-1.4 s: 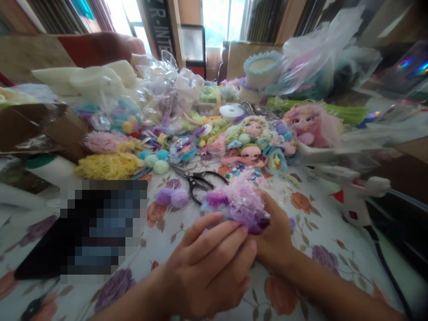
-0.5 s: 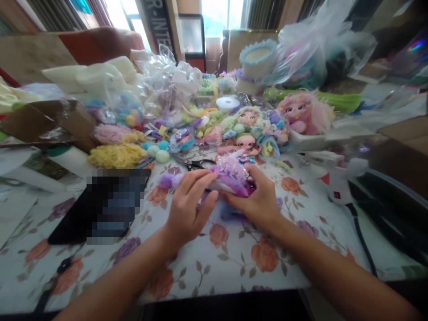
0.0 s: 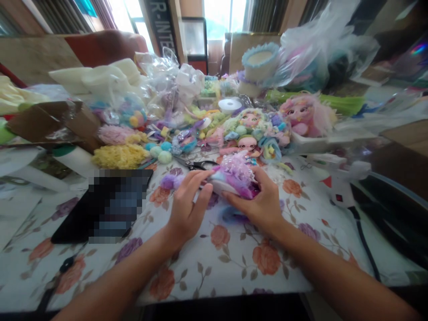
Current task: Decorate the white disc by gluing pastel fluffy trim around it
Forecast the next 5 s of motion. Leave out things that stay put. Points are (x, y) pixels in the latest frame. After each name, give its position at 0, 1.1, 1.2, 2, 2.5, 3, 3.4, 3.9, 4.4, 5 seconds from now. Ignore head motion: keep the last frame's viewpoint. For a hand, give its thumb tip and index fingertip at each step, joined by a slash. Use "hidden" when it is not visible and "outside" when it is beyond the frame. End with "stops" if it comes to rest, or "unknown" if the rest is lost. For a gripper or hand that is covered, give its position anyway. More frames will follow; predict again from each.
left hand: (208, 187)/(216, 175) (221, 197)/(226, 179) (226, 200)/(226, 179) (225, 200)/(225, 178) (221, 198)/(223, 180) (223, 199)/(223, 180) (224, 198)/(228, 181) (222, 197)/(225, 180) (225, 199)/(217, 176) (223, 199)/(224, 177)
right hand: (223, 191)/(238, 179) (220, 192)/(232, 186) (220, 192)/(233, 187) (219, 192)/(241, 190) (220, 192)/(240, 190) (220, 192)/(239, 190) (223, 188)/(240, 185) (221, 193)/(237, 185) stops

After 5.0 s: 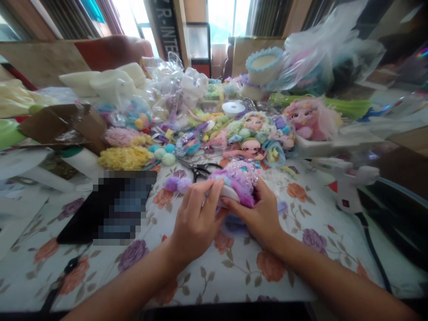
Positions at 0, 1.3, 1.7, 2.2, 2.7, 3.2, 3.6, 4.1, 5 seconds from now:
white disc with frilly lilac decoration: (236, 185) (232, 185) (234, 183) (237, 185) (238, 178) (243, 181) (245, 185) (242, 190) (242, 177)
pastel fluffy trim strip: (241, 192) (241, 186) (242, 185) (242, 190) (244, 183) (244, 191) (242, 197) (237, 196) (241, 209)
left hand: (227, 202)/(229, 181) (223, 197)/(217, 179) (224, 198)/(219, 178) (224, 198)/(222, 179) (231, 199)/(219, 170) (238, 215)/(241, 198) (231, 223)/(230, 189) (196, 184)/(208, 186) (238, 227)/(227, 185)
right hand: (223, 197)/(241, 192) (222, 198)/(232, 187) (222, 197)/(234, 187) (222, 197)/(236, 185) (227, 189)/(241, 178) (228, 195)/(239, 178) (225, 201)/(240, 180) (227, 209)/(243, 183) (245, 176)/(237, 173)

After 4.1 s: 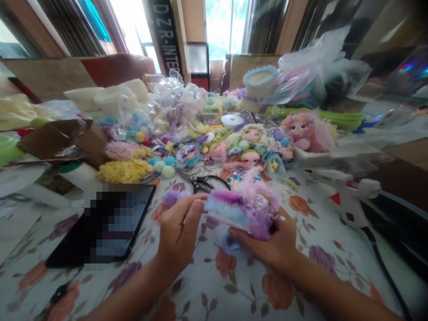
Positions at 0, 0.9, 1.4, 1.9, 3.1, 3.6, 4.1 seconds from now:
white disc with frilly lilac decoration: (245, 208) (244, 194) (234, 206) (235, 202) (211, 199) (207, 193) (212, 202)
pastel fluffy trim strip: (239, 214) (244, 228) (241, 233) (246, 208) (225, 214) (211, 218) (188, 231)
left hand: (197, 202)/(209, 203) (242, 248)/(229, 203) (230, 240)/(221, 196) (226, 222)/(217, 189) (224, 216)/(213, 194) (218, 206)/(212, 198) (207, 195)/(227, 210)
right hand: (229, 229)/(245, 200) (247, 192)/(239, 188) (236, 204)/(228, 192) (234, 221)/(240, 192) (242, 222)/(233, 232) (229, 247)/(214, 238) (209, 279)/(197, 269)

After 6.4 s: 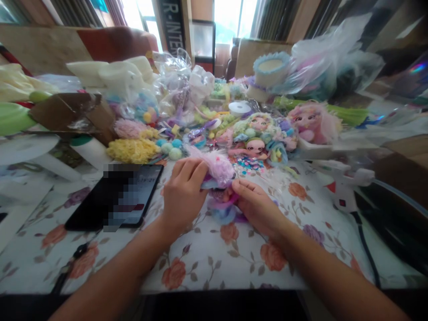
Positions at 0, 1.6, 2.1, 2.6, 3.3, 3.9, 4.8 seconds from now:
white disc with frilly lilac decoration: (214, 171) hidden (220, 172) (222, 173) (228, 179) (226, 177) (232, 184)
pastel fluffy trim strip: (223, 202) (189, 201) (203, 222) (211, 195) (219, 215) (218, 208) (223, 211)
right hand: (231, 180)/(231, 196) (180, 274)/(174, 259) (215, 209)/(201, 193) (202, 249)/(186, 234) (231, 198)/(221, 188) (239, 196)/(230, 188) (235, 193)/(227, 172)

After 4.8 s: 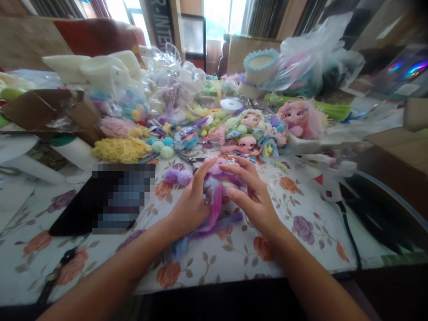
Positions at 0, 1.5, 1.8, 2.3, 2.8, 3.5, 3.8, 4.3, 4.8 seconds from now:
white disc with frilly lilac decoration: (224, 180) (214, 172) (210, 174) (212, 175) (212, 174) (218, 181) (220, 175) (173, 152) (211, 168)
pastel fluffy trim strip: (216, 207) (211, 210) (210, 214) (204, 203) (189, 199) (179, 198) (201, 199) (164, 165) (207, 191)
left hand: (219, 194)/(214, 159) (214, 189)/(222, 173) (217, 190)/(219, 176) (211, 190)/(216, 175) (216, 182)/(203, 158) (211, 191)/(207, 163) (221, 189)/(210, 162) (180, 151)/(158, 138) (216, 184)/(211, 164)
right hand: (228, 188)/(219, 168) (225, 206)/(213, 191) (220, 213)/(208, 197) (216, 227)/(201, 217) (255, 187)/(262, 170) (212, 202)/(237, 161) (223, 183)/(240, 160) (266, 163)/(270, 162) (252, 167)/(253, 166)

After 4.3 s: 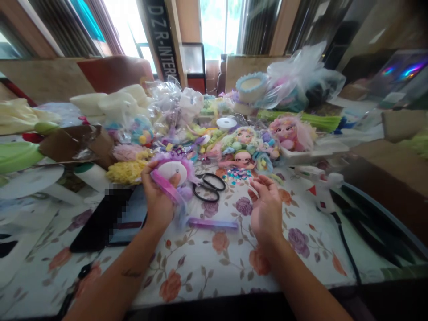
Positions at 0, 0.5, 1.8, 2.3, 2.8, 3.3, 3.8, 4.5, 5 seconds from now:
white disc with frilly lilac decoration: (173, 174) (207, 186) (205, 188) (205, 188) (206, 185) (208, 190) (214, 189) (227, 186) (222, 190)
pastel fluffy trim strip: (166, 186) (204, 208) (206, 210) (201, 207) (197, 204) (199, 202) (203, 205) (212, 196) (216, 188)
small yellow stick: hidden hidden hidden (219, 199) (213, 204) (232, 189) hidden hidden hidden
left hand: (179, 173)/(161, 163) (212, 200)/(207, 183) (210, 203)/(211, 185) (213, 202)/(198, 176) (213, 194)/(185, 163) (214, 198)/(185, 166) (219, 202)/(195, 167) (204, 185)/(211, 192) (232, 204)/(228, 187)
right hand: (255, 180)/(261, 177) (244, 183)/(247, 181) (234, 143)/(234, 143) (230, 194)/(224, 195) (222, 205)/(216, 204) (235, 201)/(227, 196) (217, 202)/(224, 177) (229, 196)/(238, 170) (223, 204)/(230, 173)

